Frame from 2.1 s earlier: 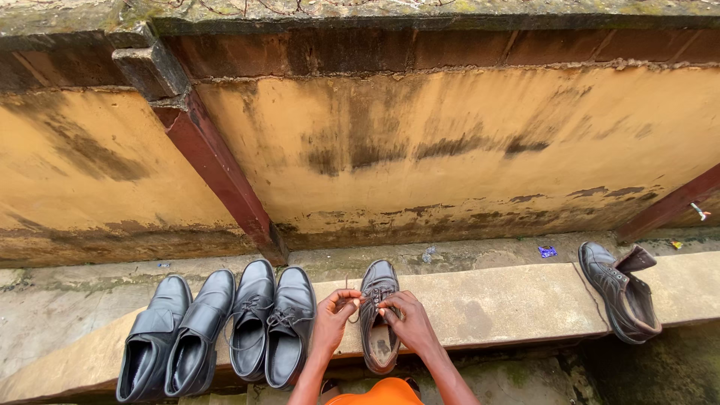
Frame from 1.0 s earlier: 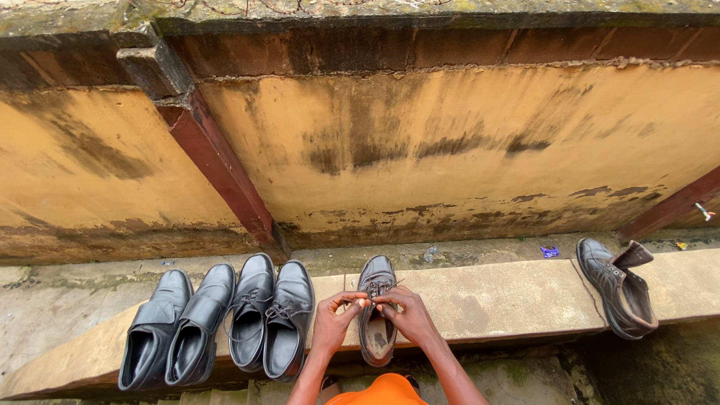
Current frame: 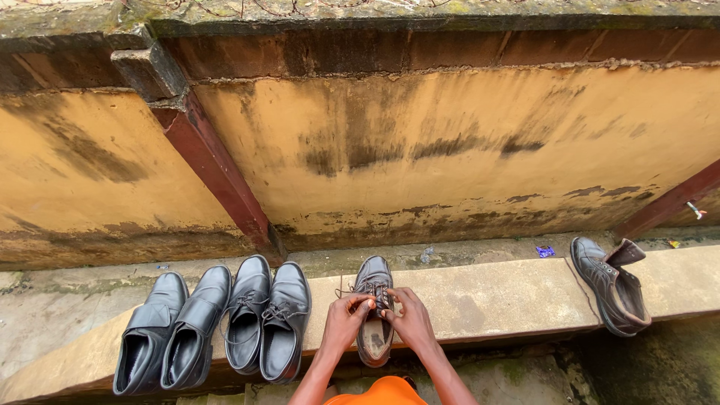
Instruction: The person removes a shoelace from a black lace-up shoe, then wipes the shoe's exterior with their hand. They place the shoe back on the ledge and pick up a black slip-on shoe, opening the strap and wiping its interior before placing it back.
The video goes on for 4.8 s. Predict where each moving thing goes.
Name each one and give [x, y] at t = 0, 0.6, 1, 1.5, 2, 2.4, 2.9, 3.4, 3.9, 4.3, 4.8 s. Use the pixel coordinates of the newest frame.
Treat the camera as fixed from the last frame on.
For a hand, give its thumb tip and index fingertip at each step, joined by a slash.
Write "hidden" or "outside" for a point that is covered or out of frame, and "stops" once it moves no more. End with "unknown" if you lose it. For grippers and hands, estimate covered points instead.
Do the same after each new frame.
thin brown shoelace: [369, 295] [358, 300] [340, 303] [319, 282] [327, 289] [354, 294] stops
left hand: [370, 303]/[372, 298] [350, 302]/[355, 298] [314, 285]/[318, 276] [214, 276]/[209, 265] [265, 276]/[261, 260] [330, 299]/[328, 278] [362, 314]/[343, 289] [358, 317]/[347, 291] [362, 319]/[350, 298] stops
right hand: [385, 313]/[387, 289] [388, 310]/[390, 297] [389, 313]/[391, 299] [387, 314]/[389, 299] [386, 315]/[389, 300] [385, 317]/[388, 302] [385, 316]/[389, 302] [393, 313]/[394, 301] [382, 312]/[384, 298] [372, 297]/[371, 288] [375, 299]/[375, 297]

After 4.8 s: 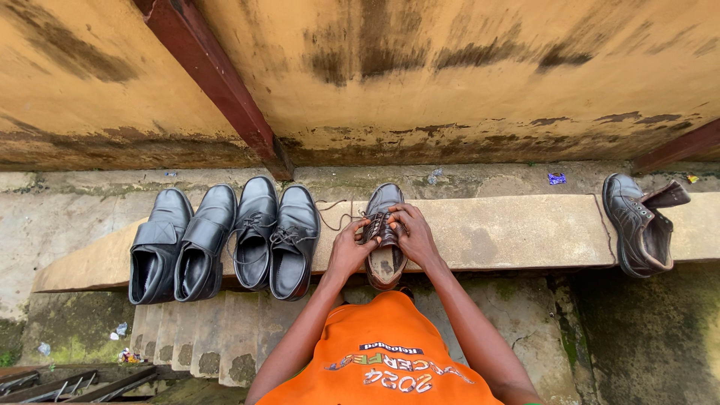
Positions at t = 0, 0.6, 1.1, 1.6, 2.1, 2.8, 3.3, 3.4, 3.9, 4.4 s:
dark brown-black lace-up shoe: [385, 236] [388, 239] [387, 243] stops
thin brown shoelace: [380, 220] [388, 222] [392, 226] [402, 227] [407, 230] [405, 235] [406, 236] [410, 234] [417, 241] [428, 223]
left hand: [378, 241]/[366, 221] [385, 236]/[386, 228] [396, 229]/[393, 214] [401, 240]/[398, 224] [404, 232]/[402, 217] [403, 241]/[400, 231] [385, 242]/[389, 233] [385, 241]/[388, 232] [392, 245]/[392, 233] [391, 242]/[388, 230]
right hand: [392, 225]/[392, 223] [395, 229]/[396, 230] [394, 237]/[393, 222] [408, 226]/[406, 227] [417, 232]/[416, 216] [399, 241]/[402, 239] [403, 240]/[401, 240] [416, 234]/[409, 236] [423, 234]/[420, 230] [476, 221]/[475, 211]

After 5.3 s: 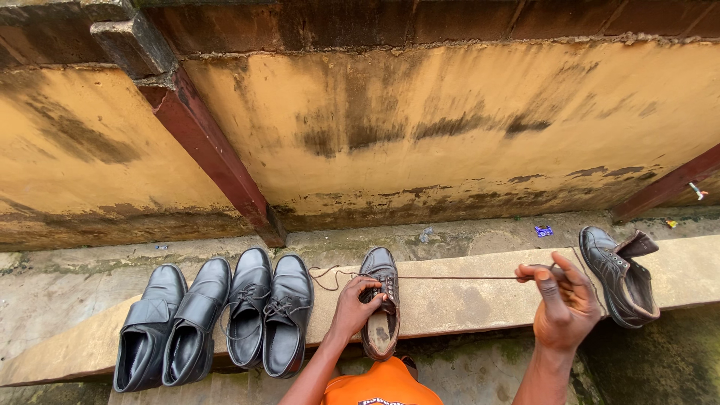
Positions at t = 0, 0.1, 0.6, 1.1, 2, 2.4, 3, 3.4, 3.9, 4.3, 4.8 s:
thin brown shoelace: [439, 278] [444, 278] [381, 278] [381, 278] [381, 278] [381, 278] [381, 278] [376, 283] [378, 281] [379, 282] [368, 283]
left hand: [384, 296]/[379, 287] [383, 296]/[378, 286] [383, 296]/[378, 285] [379, 294]/[376, 283] [365, 296]/[366, 275] [365, 295]/[364, 277] [366, 295]/[361, 273] [377, 292]/[374, 275] [377, 286]/[375, 279] [374, 295]/[371, 289] [362, 294]/[363, 294]
right hand: [545, 271]/[555, 253] [557, 271]/[567, 257] [618, 286]/[625, 281] [393, 298]/[401, 271] [393, 293]/[396, 275] [390, 293]/[393, 275] [387, 295]/[390, 280] [384, 295]/[389, 279] [388, 300]/[391, 279] [386, 295]/[391, 278] [385, 294]/[391, 280]

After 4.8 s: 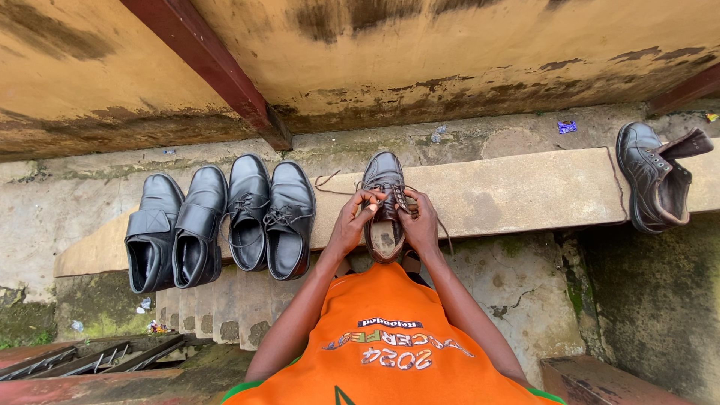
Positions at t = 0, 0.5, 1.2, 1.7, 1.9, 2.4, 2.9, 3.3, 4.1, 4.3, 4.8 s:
thin brown shoelace: [382, 194] [379, 198] [375, 208] [375, 209] [373, 204] [373, 205] [373, 207] [360, 207] [356, 191] [373, 198] [375, 201]
left hand: [374, 208]/[375, 208] [373, 208]/[370, 207] [373, 238]/[377, 244] [370, 235]/[366, 240] [367, 236]/[372, 236] [370, 226]/[362, 234] [369, 238]/[373, 241] [341, 207]/[349, 203] [369, 212]/[368, 196] [376, 216]/[371, 201] [385, 215]/[380, 212]

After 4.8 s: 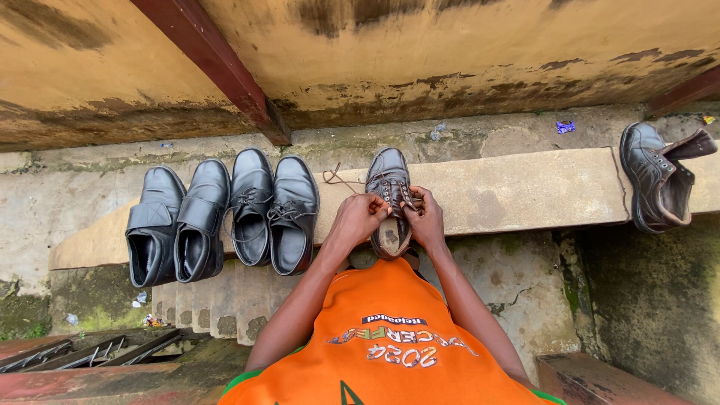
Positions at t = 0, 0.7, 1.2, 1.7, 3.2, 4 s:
left hand: [387, 210]/[382, 207] [399, 241]/[411, 228] [405, 247]/[416, 228] [377, 222]/[364, 191] [371, 223]/[369, 199] [374, 221]/[368, 199]
right hand: [402, 205]/[410, 189] [402, 206]/[410, 190] [401, 206]/[410, 188] [402, 204]/[412, 188] [393, 207]/[393, 178] [401, 235]/[388, 232]

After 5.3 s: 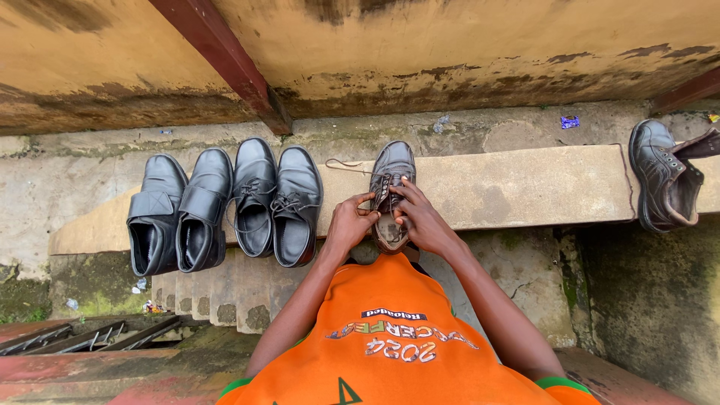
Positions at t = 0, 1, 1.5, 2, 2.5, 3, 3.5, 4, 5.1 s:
thin brown shoelace: [385, 185] [379, 182] [381, 187] [399, 200] [422, 211] [437, 216] [466, 213] [433, 204] [420, 176]
left hand: [375, 215]/[371, 194] [375, 208]/[369, 184] [374, 205]/[370, 185] [377, 208]/[371, 189] [382, 209]/[373, 189] [370, 202]/[369, 188] [384, 214]/[377, 192] [423, 201]/[429, 198] [287, 122]/[290, 114]
right hand: [402, 220]/[403, 219] [389, 198]/[394, 181] [394, 207]/[395, 206] [413, 242]/[414, 239] [439, 227]/[440, 224] [469, 233]/[466, 230] [487, 212]/[483, 208] [446, 208]/[444, 200] [538, 213]/[542, 205]

